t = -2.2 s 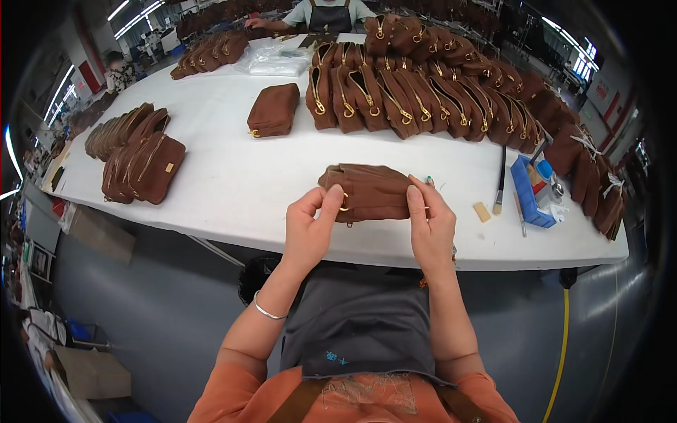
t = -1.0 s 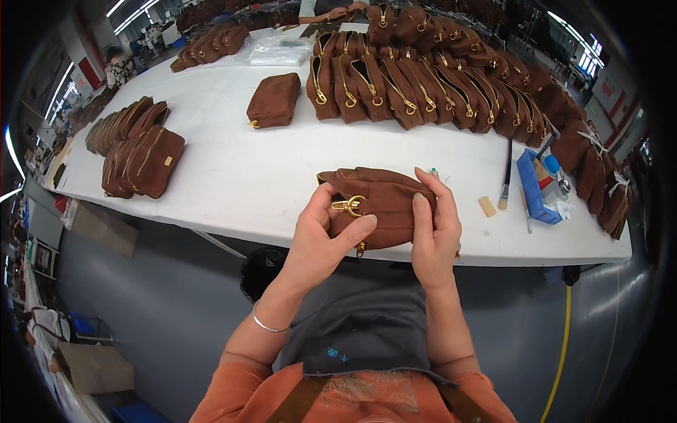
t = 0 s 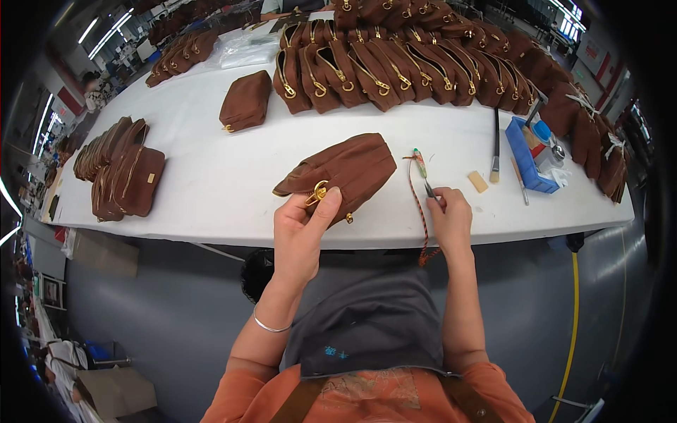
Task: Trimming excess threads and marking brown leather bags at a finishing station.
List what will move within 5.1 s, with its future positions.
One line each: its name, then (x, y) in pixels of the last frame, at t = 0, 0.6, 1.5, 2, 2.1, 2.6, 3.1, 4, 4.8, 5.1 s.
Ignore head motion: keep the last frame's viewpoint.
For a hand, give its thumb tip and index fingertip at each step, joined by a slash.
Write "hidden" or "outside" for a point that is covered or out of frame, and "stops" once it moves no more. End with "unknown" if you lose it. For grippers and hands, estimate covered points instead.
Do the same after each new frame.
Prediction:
brown leather zip bag: (341, 174) (342, 184) (342, 190) (344, 191) (344, 191) (343, 189) (347, 192) (342, 186) (318, 194) (318, 194)
metal thread snips with orange cord: (433, 196) (388, 254) (387, 261) (387, 263) (384, 261) (373, 241) (387, 241) hidden (453, 182) (458, 186)
left hand: (333, 190)/(339, 184) (340, 207)/(343, 190) (344, 213)/(348, 200) (347, 219)/(351, 205) (347, 217)/(349, 204) (343, 216)/(346, 198) (350, 224)/(353, 210) (348, 220)/(347, 208) (309, 248)/(280, 233) (320, 257)/(322, 249)
right hand: (430, 202)/(435, 194) (375, 240)/(369, 229) (373, 235)/(368, 229) (375, 239)/(370, 234) (374, 239)/(369, 234) (371, 232)/(365, 227) (366, 232)/(371, 237) (384, 242)/(390, 247) (441, 169)/(450, 160) (437, 178)/(441, 172)

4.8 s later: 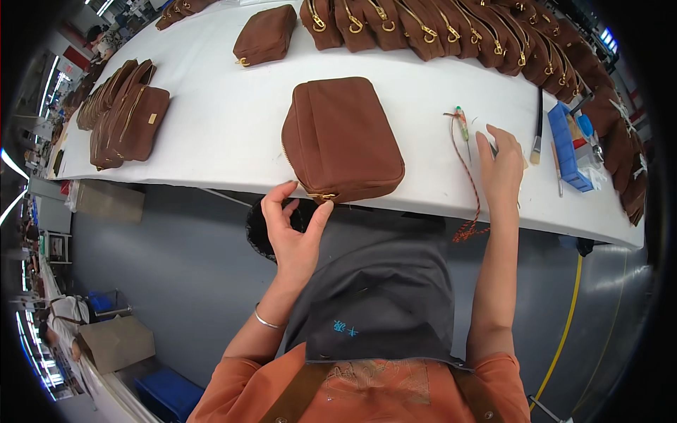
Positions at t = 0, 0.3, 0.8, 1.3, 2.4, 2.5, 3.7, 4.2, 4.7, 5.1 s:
metal thread snips with orange cord: (494, 153) (497, 159) (501, 167) (514, 167) (372, 221) (372, 221) (458, 167) (445, 184) (413, 197) (366, 190)
left hand: (327, 204)/(293, 183) (338, 216)/(340, 206) (342, 211)/(351, 207) (342, 211)/(352, 206) (347, 212)/(350, 208) (348, 212)/(350, 208) (325, 208)/(312, 197) (324, 200)/(344, 196) (322, 197)/(338, 193) (325, 198)/(337, 195)
right hand: (484, 136)/(493, 128) (478, 145)/(482, 139) (502, 176)/(513, 165) (518, 176)/(524, 149) (367, 222)/(371, 207) (368, 221)/(371, 209) (448, 167)/(457, 158) (428, 184)/(436, 165) (395, 208)/(402, 176) (368, 195)/(378, 184)

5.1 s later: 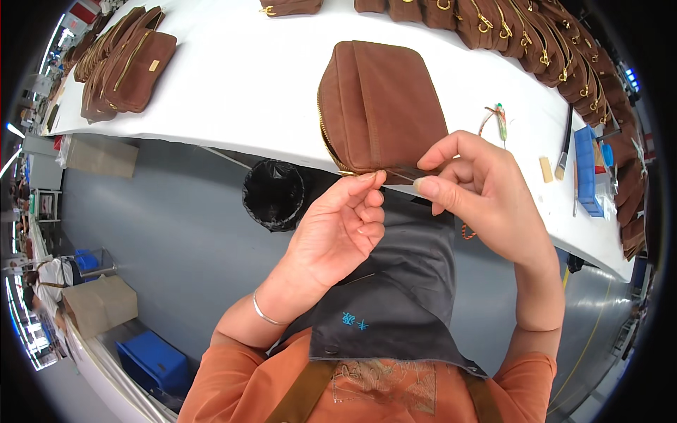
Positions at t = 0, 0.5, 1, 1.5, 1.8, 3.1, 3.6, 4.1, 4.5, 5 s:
metal thread snips with orange cord: (415, 176) (395, 172) (389, 170) (387, 168) (382, 168) (418, 195) (509, 166) (526, 155) (537, 182) (537, 182)
left hand: (362, 175)/(377, 174) (367, 178)/(379, 178) (360, 173)/(383, 178) (365, 173)/(380, 175) (367, 175)/(380, 176) (288, 188)/(291, 199) (345, 140)/(340, 126) (280, 116)/(278, 126) (346, 155)/(351, 118) (315, 98)/(310, 89)
right hand: (423, 184)/(431, 171) (416, 174)/(428, 172) (412, 171)/(425, 170) (412, 172)/(426, 170) (407, 169)/(423, 164) (435, 200)/(447, 193) (507, 173)/(506, 171) (524, 158)/(530, 157) (455, 132)/(450, 115) (425, 99)/(421, 88)

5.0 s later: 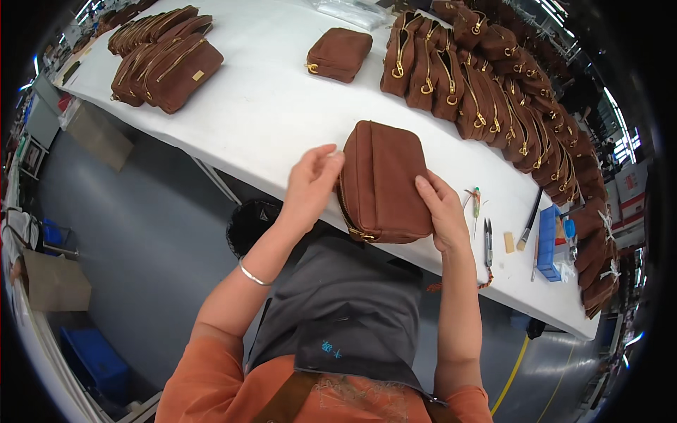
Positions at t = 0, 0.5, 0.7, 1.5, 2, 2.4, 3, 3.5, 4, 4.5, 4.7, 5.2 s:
brown leather zip bag: (385, 182) (441, 164) (441, 177) (419, 200) (408, 199) (425, 192) (420, 193) (417, 192) (404, 204) (412, 207) (404, 211) (385, 193)
left hand: (342, 163)/(338, 154) (401, 183)/(413, 118) (419, 201)/(416, 128) (397, 243)/(398, 154) (383, 212)/(379, 168) (351, 175)/(373, 162) (357, 163)/(361, 145) (355, 172)/(358, 144) (346, 179)/(348, 160) (361, 187)/(362, 158) (352, 180)/(358, 170) (328, 169)/(335, 183)
right hand: (421, 180)/(418, 170) (459, 197)/(486, 166) (457, 210)/(483, 176) (449, 230)/(459, 208) (450, 236)/(451, 214) (454, 247)/(482, 200) (443, 243)/(477, 190) (441, 236)/(478, 191) (432, 240)/(461, 206) (442, 235)/(464, 202) (445, 222)/(463, 191) (466, 211)/(474, 195)

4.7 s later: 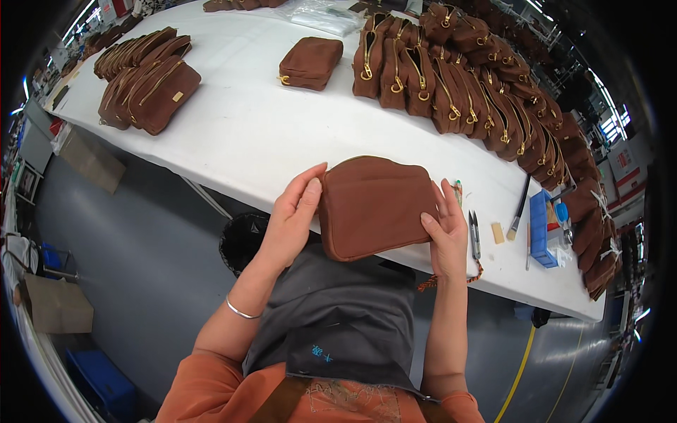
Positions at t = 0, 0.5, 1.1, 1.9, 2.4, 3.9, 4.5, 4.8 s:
brown leather zip bag: (378, 207) (356, 191) (360, 176) (369, 175) (370, 173) (395, 187) stops
metal thread snips with orange cord: (475, 235) (475, 235) (479, 220) (417, 239) (399, 232) (358, 188) (330, 184) hidden
left hand: (322, 182)/(329, 172) (298, 173)/(308, 187) (363, 211)/(351, 211) (376, 207)/(371, 208) (374, 209)/(373, 208) (336, 204)/(344, 194) (345, 205)/(344, 200) (352, 206)/(349, 200)
right hand: (424, 215)/(442, 182) (446, 202)/(454, 186) (484, 228)/(485, 225) (396, 246)/(405, 222) (383, 244)/(385, 218) (383, 219)/(376, 198) (379, 219)/(370, 199) (381, 221)/(374, 204)

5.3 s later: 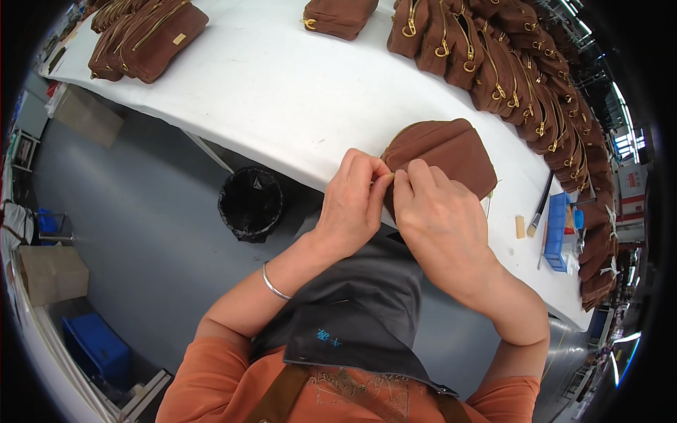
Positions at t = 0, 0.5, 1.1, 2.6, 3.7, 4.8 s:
brown leather zip bag: (441, 162) (441, 162) (441, 162) (441, 162) (487, 149) (452, 191)
metal thread snips with orange cord: hidden hidden (502, 213) hidden hidden (525, 243)
left hand: (385, 178)/(381, 173) (371, 168)/(367, 170) (306, 139)/(308, 121) (186, 162)/(155, 144) (456, 189)/(465, 137) (431, 259)/(447, 214)
right hand: (416, 205)/(412, 185) (426, 210)/(423, 195) (498, 211)/(504, 201) (491, 191)/(494, 175) (514, 192)/(543, 151) (473, 232)/(511, 183)

